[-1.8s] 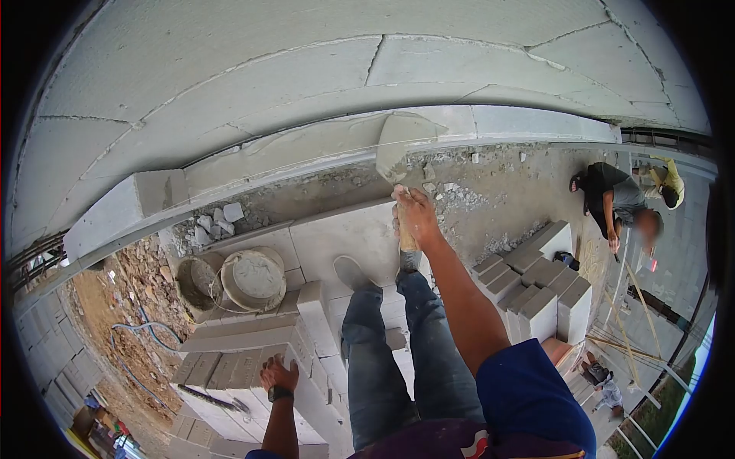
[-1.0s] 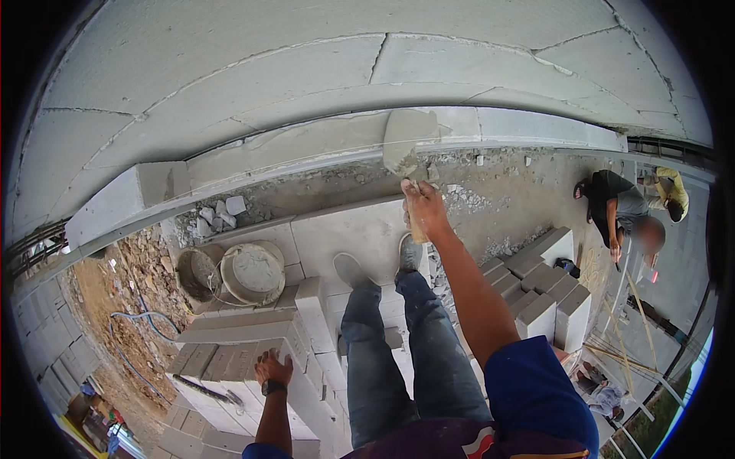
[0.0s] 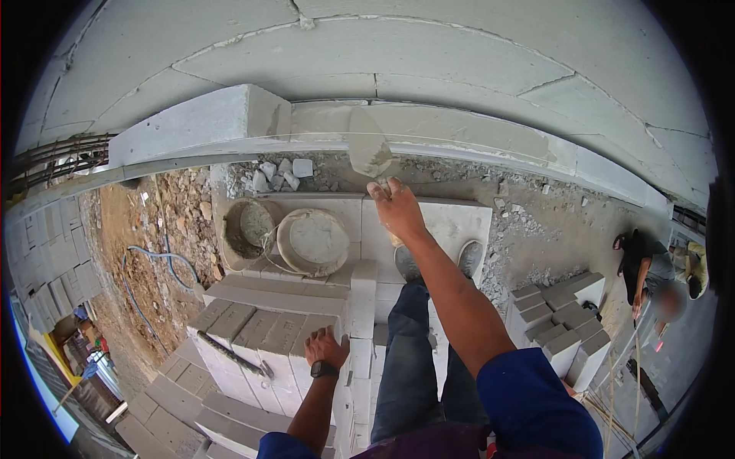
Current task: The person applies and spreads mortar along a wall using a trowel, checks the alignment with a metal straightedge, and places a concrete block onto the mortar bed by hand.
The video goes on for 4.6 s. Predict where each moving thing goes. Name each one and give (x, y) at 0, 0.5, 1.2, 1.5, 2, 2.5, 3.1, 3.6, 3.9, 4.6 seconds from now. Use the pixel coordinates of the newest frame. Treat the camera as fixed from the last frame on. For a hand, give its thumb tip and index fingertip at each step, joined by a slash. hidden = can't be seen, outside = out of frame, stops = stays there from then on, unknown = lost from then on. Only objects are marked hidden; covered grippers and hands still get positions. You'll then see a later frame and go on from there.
steel trowel with wooden handle: (373, 164) (355, 156) (527, 176) (560, 179) (544, 173) (538, 184) (466, 181) (268, 164) (253, 179) (287, 151)
left hand: (345, 338)/(330, 330) (344, 339)/(330, 330) (347, 341)/(334, 331) (349, 340)/(337, 331) (444, 320)/(432, 303) (363, 332)/(353, 319) (335, 344)/(322, 330) stops
right hand: (370, 188)/(386, 183) (351, 188)/(368, 180) (523, 198)/(532, 195) (556, 198)/(559, 199) (547, 195)/(547, 203) (539, 212)/(536, 214) (461, 214)/(464, 217) (268, 193)/(266, 188) (251, 214)/(251, 211) (250, 188)/(277, 173)

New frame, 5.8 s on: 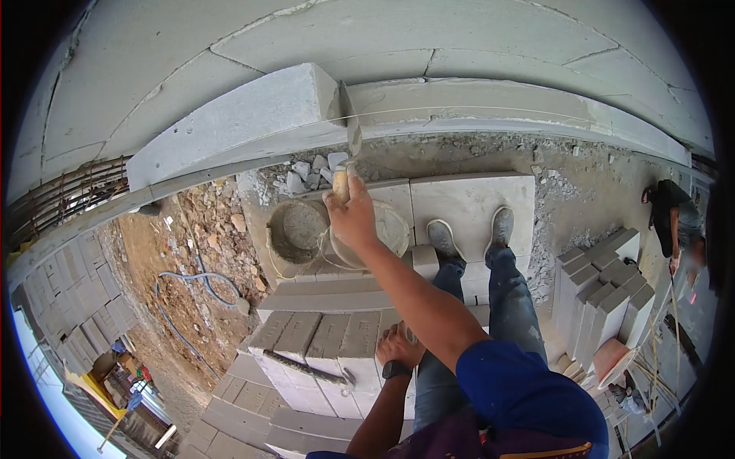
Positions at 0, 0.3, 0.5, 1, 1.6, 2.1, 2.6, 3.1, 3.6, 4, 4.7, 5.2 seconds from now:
steel trowel with wooden handle: (353, 143) (357, 179) (357, 150) (344, 190) (387, 224) (392, 242) (390, 226) (387, 246) (415, 214) (338, 158) (341, 145) (365, 176)
right hand: (328, 201)/(351, 176) (333, 241)/(356, 208) (330, 209)/(353, 181) (335, 272)/(353, 239) (388, 249)/(389, 243) (418, 262)/(409, 252) (403, 255)/(402, 246) (408, 262)/(402, 255) (435, 265)/(431, 241) (332, 210)/(346, 181) (327, 206)/(345, 174) (353, 235)/(362, 208)

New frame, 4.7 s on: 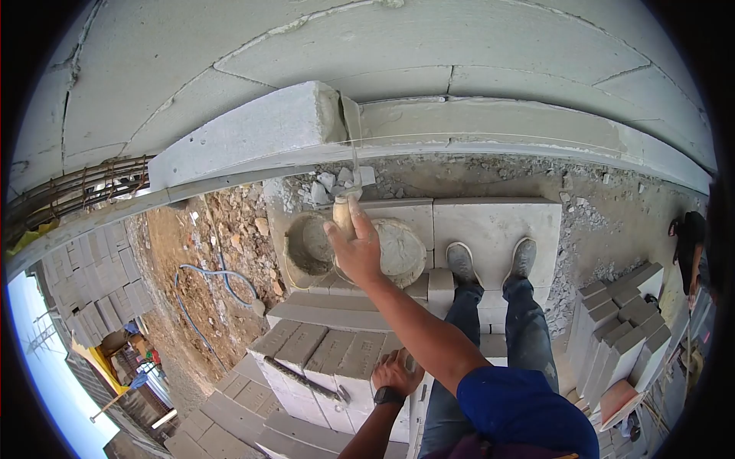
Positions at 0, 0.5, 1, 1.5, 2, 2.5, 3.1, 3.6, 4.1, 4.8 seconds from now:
steel trowel with wooden handle: (355, 164) (379, 198) (365, 165) (355, 175) (387, 186) (357, 181) (410, 266) (403, 270) (403, 270) hidden
long light-grey concrete block: (299, 446) (299, 446) (299, 446) (299, 446) (299, 446) (299, 446) (299, 446) (299, 446) (299, 446) outside
left hand: (420, 365)/(408, 354) (421, 363)/(409, 353) (421, 363)/(408, 353) (420, 362)/(408, 353) (420, 363)/(408, 350) (420, 365)/(408, 356) (419, 363)/(405, 350) (411, 365)/(396, 353) (418, 414)/(401, 414) outside
right hand: (331, 229)/(352, 198) (356, 260)/(368, 233) (338, 220)/(357, 194) (337, 239)/(352, 211) (364, 243)/(378, 219) (337, 242)/(346, 223) (405, 302)/(413, 280) (436, 317)/(439, 308) (437, 334)/(442, 332) outside

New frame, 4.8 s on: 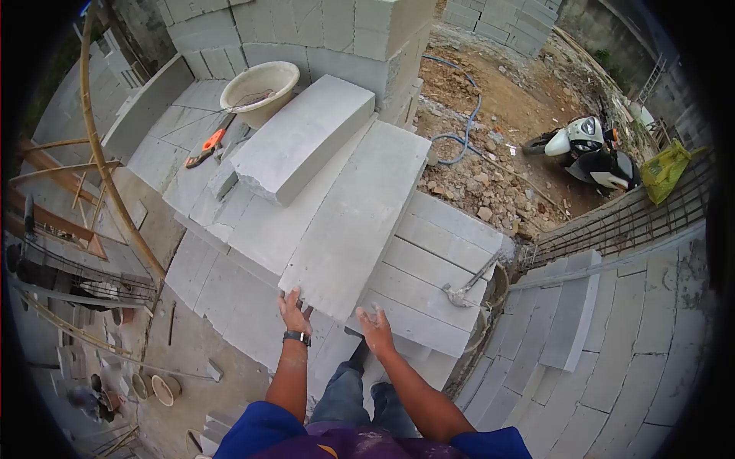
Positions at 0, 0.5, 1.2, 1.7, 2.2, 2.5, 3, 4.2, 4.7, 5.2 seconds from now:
long light-grey concrete block: (357, 219) (372, 231) (339, 229) (322, 228) (333, 251) (345, 285) (357, 279) outside outside (594, 434)
left hand: (296, 291)/(284, 285) (342, 323)/(330, 321) (293, 317)/(321, 317) (286, 303)/(305, 290) (304, 328)/(321, 316) (329, 364)/(350, 359) (352, 371)/(363, 374) (493, 452)/(527, 449) (558, 456)/(578, 458) (560, 429)/(575, 433)
right hand: (361, 311)/(374, 306) (393, 305)/(413, 303) (308, 338)/(362, 303) (289, 339)/(324, 300) (312, 364)/(342, 324) (331, 361)/(378, 318) (344, 299)/(389, 251) outside outside outside/(564, 451)

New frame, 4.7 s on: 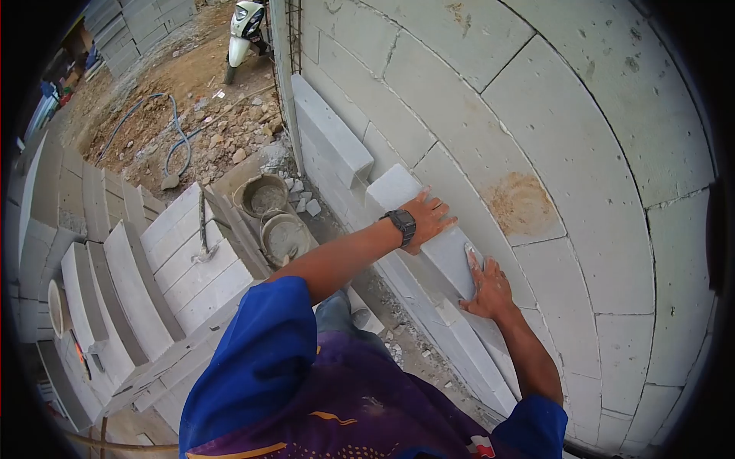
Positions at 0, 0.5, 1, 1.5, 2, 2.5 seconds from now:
long light-grey concrete block: (442, 243) (422, 211) (409, 214) (402, 214) stops
left hand: (412, 247)/(451, 220) (409, 214)/(436, 196) (407, 202)/(419, 198) (397, 203)/(410, 199) (395, 203)/(406, 200) unknown
right hand: (463, 306)/(471, 251) (444, 264)/(450, 220) (425, 253)/(431, 218) (414, 250)/(421, 216) (409, 250)/(416, 218) (408, 250)/(416, 220)

